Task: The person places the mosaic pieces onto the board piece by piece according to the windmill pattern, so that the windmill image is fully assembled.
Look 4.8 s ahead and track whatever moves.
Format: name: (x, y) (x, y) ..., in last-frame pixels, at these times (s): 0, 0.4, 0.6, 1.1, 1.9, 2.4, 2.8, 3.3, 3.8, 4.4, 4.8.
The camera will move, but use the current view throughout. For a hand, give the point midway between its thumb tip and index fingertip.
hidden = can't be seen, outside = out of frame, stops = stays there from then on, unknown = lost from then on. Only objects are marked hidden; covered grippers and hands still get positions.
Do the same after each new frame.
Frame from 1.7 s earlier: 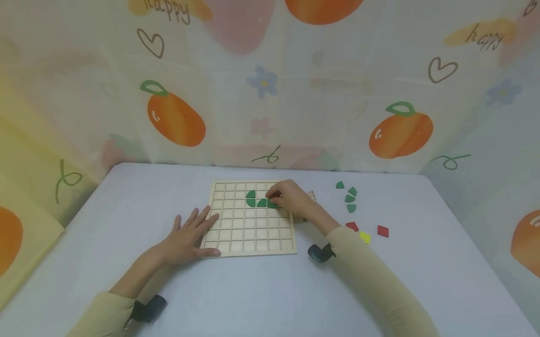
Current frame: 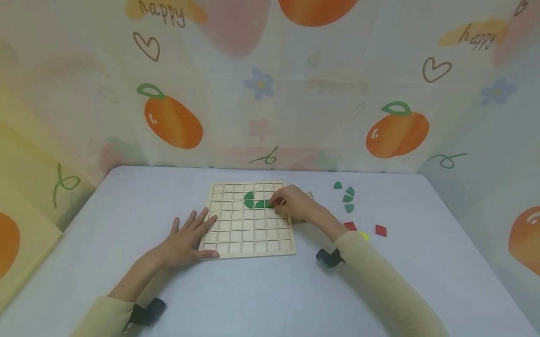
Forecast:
green quarter-circle mosaic piece: (349, 208) (349, 208) (349, 208) (349, 208) (349, 208) (348, 206) (346, 205) (339, 202) (329, 198) (317, 195) (302, 197)
right hand: (267, 206) (281, 205) (292, 201) (314, 199) (342, 200) (343, 205) (339, 204) (334, 200) (324, 196) (311, 193) (297, 195)

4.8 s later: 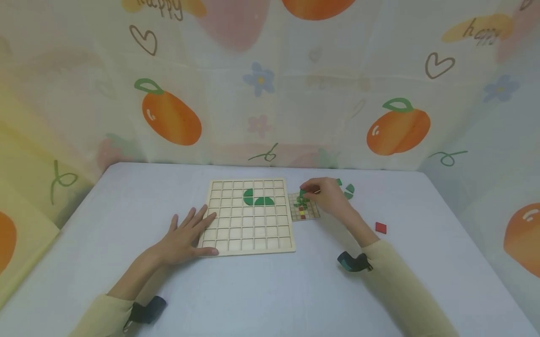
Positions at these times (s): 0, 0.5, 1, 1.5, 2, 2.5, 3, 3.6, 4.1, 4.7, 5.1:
green quarter-circle mosaic piece: (302, 195) (284, 199) (267, 206) (260, 210) stops
right hand: (297, 193) (278, 197) (262, 204) (254, 208) (252, 209) (252, 208) (252, 209) (261, 202) (285, 191) (313, 192) (334, 190)

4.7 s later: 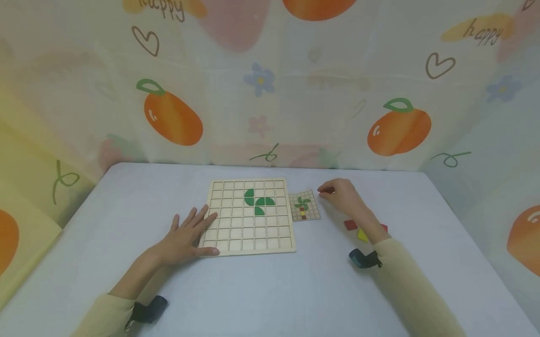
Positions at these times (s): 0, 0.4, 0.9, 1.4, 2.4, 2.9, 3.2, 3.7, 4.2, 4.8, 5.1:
green quarter-circle mosaic piece: (348, 196) (348, 196) (348, 196) (345, 197) (335, 194) (319, 196) (311, 196) (298, 200) (282, 207) (263, 218) (261, 221)
right hand: (314, 193) (335, 191) (345, 193) (340, 195) (328, 193) (312, 193) (304, 194) (292, 197) (276, 204) (257, 213) (256, 215)

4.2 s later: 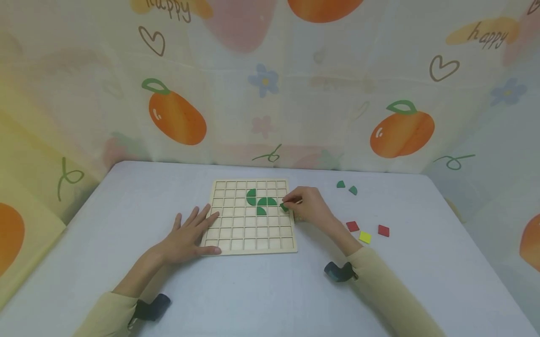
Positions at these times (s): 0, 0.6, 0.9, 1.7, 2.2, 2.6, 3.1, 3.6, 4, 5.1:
green quarter-circle mosaic piece: (284, 207) (265, 218) (263, 221) stops
right hand: (278, 204) (259, 213) (258, 214) (257, 215) (272, 202) (288, 194) (309, 190) (325, 189) (340, 187) (344, 190)

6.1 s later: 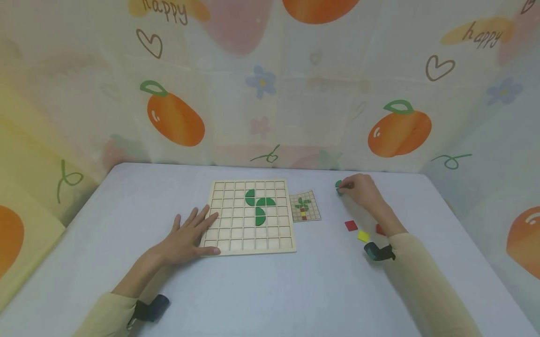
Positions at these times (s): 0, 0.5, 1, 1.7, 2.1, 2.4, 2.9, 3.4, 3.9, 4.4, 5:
green quarter-circle mosaic piece: (340, 192) (325, 191) (307, 191) (275, 200) (259, 203) (250, 211) stops
right hand: (333, 189) (319, 188) (300, 189) (268, 198) (256, 201) (246, 208) (245, 208) (244, 207) (259, 194) (297, 181) (316, 180)

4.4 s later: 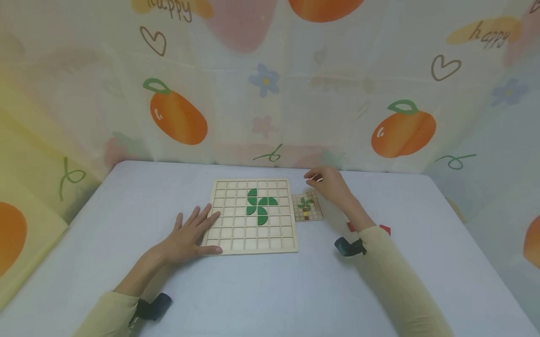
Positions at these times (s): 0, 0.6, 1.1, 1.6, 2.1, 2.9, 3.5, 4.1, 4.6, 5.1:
green quarter-circle mosaic piece: (342, 184) (342, 184) (342, 184) (341, 184) (339, 186) (323, 185) (297, 189) (270, 197) (250, 203) (241, 207)
right hand: (300, 180) (319, 180) (331, 181) (331, 183) (331, 185) (317, 183) (291, 187) (264, 194) (246, 200) (235, 204)

